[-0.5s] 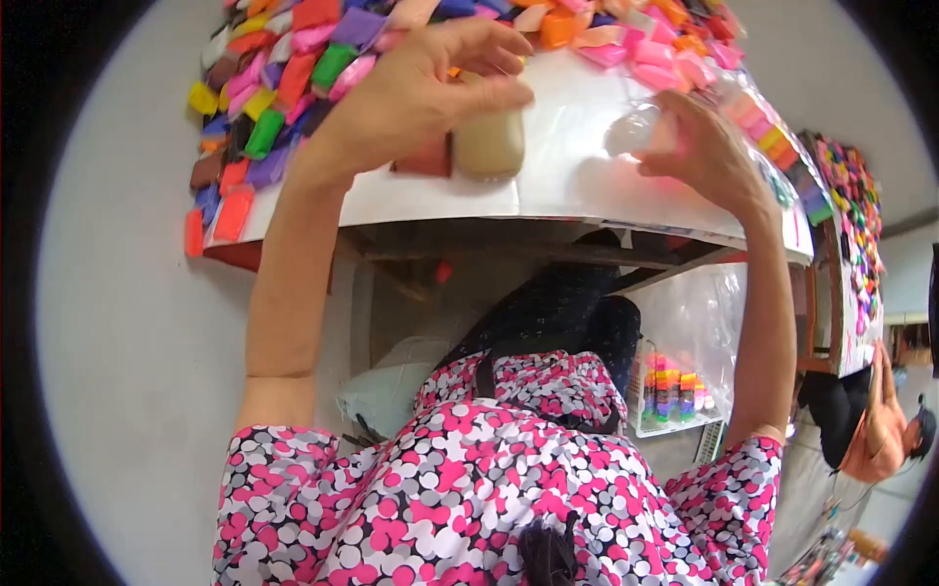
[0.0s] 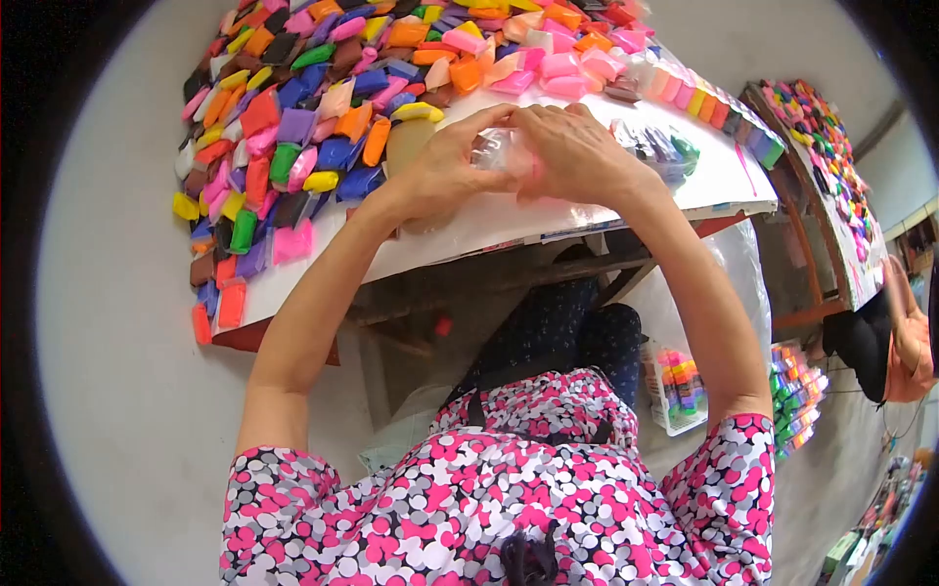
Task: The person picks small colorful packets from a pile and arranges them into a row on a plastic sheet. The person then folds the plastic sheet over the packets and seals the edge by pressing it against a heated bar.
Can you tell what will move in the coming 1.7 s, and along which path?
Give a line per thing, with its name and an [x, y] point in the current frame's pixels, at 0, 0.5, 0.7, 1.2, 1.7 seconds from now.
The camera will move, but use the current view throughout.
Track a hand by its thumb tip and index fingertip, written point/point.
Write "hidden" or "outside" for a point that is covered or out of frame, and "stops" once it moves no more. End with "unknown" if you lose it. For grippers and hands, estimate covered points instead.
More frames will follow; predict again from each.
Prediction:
row of colorful packets wrapped in clear plastic: [594, 152] [583, 156] [602, 162] [615, 161] [626, 172]
left hand: [521, 184]/[511, 115] [528, 187]/[514, 143] [546, 200]/[522, 156] [520, 221]/[510, 161] [547, 211]/[529, 156]
right hand: [526, 181]/[518, 127] [626, 171]/[608, 94] [670, 190]/[653, 122] [699, 194]/[700, 119] [707, 196]/[695, 159]

